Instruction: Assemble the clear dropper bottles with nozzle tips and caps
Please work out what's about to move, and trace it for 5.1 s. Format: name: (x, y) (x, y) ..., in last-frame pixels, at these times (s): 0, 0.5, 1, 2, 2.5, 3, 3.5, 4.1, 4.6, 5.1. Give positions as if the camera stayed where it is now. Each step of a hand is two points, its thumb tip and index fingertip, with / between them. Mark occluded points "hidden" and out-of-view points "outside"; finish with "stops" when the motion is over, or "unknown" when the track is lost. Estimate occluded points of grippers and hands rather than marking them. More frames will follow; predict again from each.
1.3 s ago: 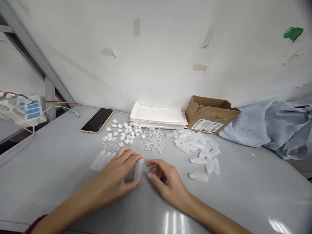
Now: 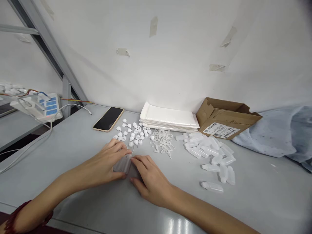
left hand: (125, 171)/(133, 156) (121, 173)/(133, 155) (123, 154)/(126, 144) (130, 139)/(129, 143) (129, 136)/(129, 136) (128, 153)/(127, 157) (126, 155)/(127, 157) (124, 172)/(131, 159) (124, 173)/(128, 158) (121, 173)/(125, 157)
right hand: (132, 180)/(128, 160) (133, 181)/(126, 164) (133, 180)/(127, 166) (131, 180)/(128, 165) (125, 178)/(132, 170) (124, 177)/(132, 170) (124, 175)/(131, 171) (126, 172)/(129, 168) stops

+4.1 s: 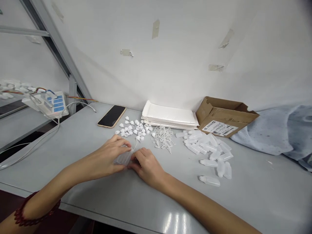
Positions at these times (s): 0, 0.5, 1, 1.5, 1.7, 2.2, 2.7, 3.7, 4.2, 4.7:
clear dropper bottle: (210, 180) (210, 180) (210, 180) (210, 180) (210, 180) (210, 180) (210, 180) (176, 158) (177, 162) (175, 162)
left hand: (126, 165)/(133, 153) (126, 166)/(130, 152) (124, 165)/(127, 151) (125, 165)/(128, 150) (129, 163)/(131, 150) (147, 138)/(148, 138) (157, 148)/(157, 150) (167, 154)/(168, 156) (171, 156)/(172, 158) (171, 159)/(172, 160)
right hand: (128, 165)/(131, 161) (129, 163)/(130, 160) (129, 164)/(130, 161) (130, 163)/(131, 161) (132, 162)/(132, 161) (156, 157)/(155, 160) (201, 170)/(200, 166) (174, 157)/(173, 156) (172, 162)/(172, 156) (171, 163)/(170, 161)

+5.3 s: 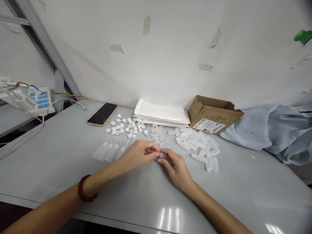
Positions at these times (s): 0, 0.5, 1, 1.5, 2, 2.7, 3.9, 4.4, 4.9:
clear dropper bottle: (164, 157) (165, 156) (166, 160) (165, 160) (167, 161) (170, 163) (170, 162) (168, 162) (149, 173)
thin translucent nozzle tip: (159, 151) (160, 149) (162, 150) (162, 150) (164, 149) (163, 151) (168, 150) (158, 152) (148, 153)
left hand: (158, 153)/(161, 156) (160, 150)/(161, 147) (166, 167)/(168, 147) (167, 172)/(166, 144) (164, 169)/(169, 143) (165, 171)/(170, 143) (163, 167)/(171, 146) (163, 167)/(172, 151) (144, 175)/(151, 159)
right hand: (160, 158)/(157, 154) (160, 157)/(162, 153) (164, 154)/(165, 149) (163, 155)/(168, 147) (172, 150)/(168, 148) (173, 150)/(170, 150) (171, 151)/(163, 151) (169, 150)/(162, 159) (148, 160)/(142, 168)

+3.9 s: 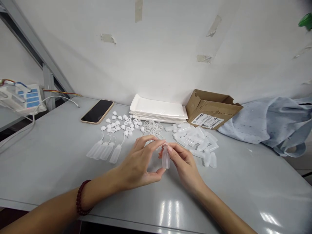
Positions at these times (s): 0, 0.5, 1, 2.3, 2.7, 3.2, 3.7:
clear dropper bottle: (165, 159) (164, 159) (145, 170) (121, 154) (121, 156) (120, 154) (120, 152)
thin translucent nozzle tip: (165, 146) (154, 148) (144, 150) hidden hidden (127, 140) hidden
left hand: (160, 164)/(167, 142) (159, 163)/(168, 148) (140, 172)/(147, 156) (117, 159)/(127, 149) (116, 162)/(129, 150) (116, 160)/(126, 147) (115, 158)/(126, 145)
right hand: (168, 147)/(160, 148) (166, 147)/(159, 156) (144, 157)/(138, 166) (129, 154)/(124, 149) (137, 148)/(124, 144) (134, 149)/(129, 142) (130, 150)/(124, 143)

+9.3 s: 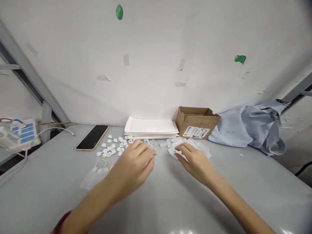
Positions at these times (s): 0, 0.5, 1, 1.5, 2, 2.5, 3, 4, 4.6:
clear dropper bottle: hidden (173, 156) (161, 170) (160, 169) (164, 174) (161, 176) (148, 182) (123, 177) (121, 178)
thin translucent nozzle tip: hidden hidden (154, 160) (156, 158) (163, 158) (164, 158) (152, 165) hidden hidden
left hand: (153, 160)/(156, 155) (148, 150)/(151, 152) (153, 158)/(155, 160) (157, 164)/(160, 168) (162, 180)/(165, 162) (157, 177)/(164, 165) (147, 186)/(152, 175) (120, 183)/(124, 175) (119, 190)/(125, 173)
right hand: (176, 154)/(174, 148) (175, 158)/(170, 153) (163, 175)/(162, 158) (162, 174)/(157, 165) (164, 167)/(157, 163) (163, 165)/(157, 166) (151, 171)/(146, 178) (133, 186)/(125, 173) (131, 191)/(123, 181)

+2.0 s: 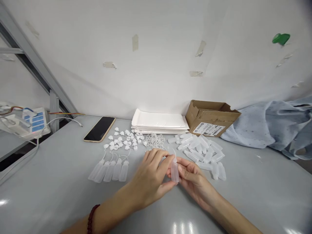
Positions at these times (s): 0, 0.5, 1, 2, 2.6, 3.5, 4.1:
clear dropper bottle: (175, 172) (172, 173) (157, 178) (130, 171) (129, 172) hidden hidden
thin translucent nozzle tip: (175, 155) (174, 155) (162, 160) hidden hidden hidden hidden
left hand: (173, 178)/(176, 158) (167, 174)/(175, 161) (155, 181)/(161, 171) (128, 177)/(132, 169) (127, 183)/(132, 166) (118, 139)/(120, 141) (128, 143)/(131, 146)
right hand: (177, 165)/(167, 159) (175, 162)/(167, 162) (160, 167)/(155, 173) (141, 181)/(133, 167) (139, 185)/(131, 175) (137, 192)/(127, 182) (144, 179)/(136, 178)

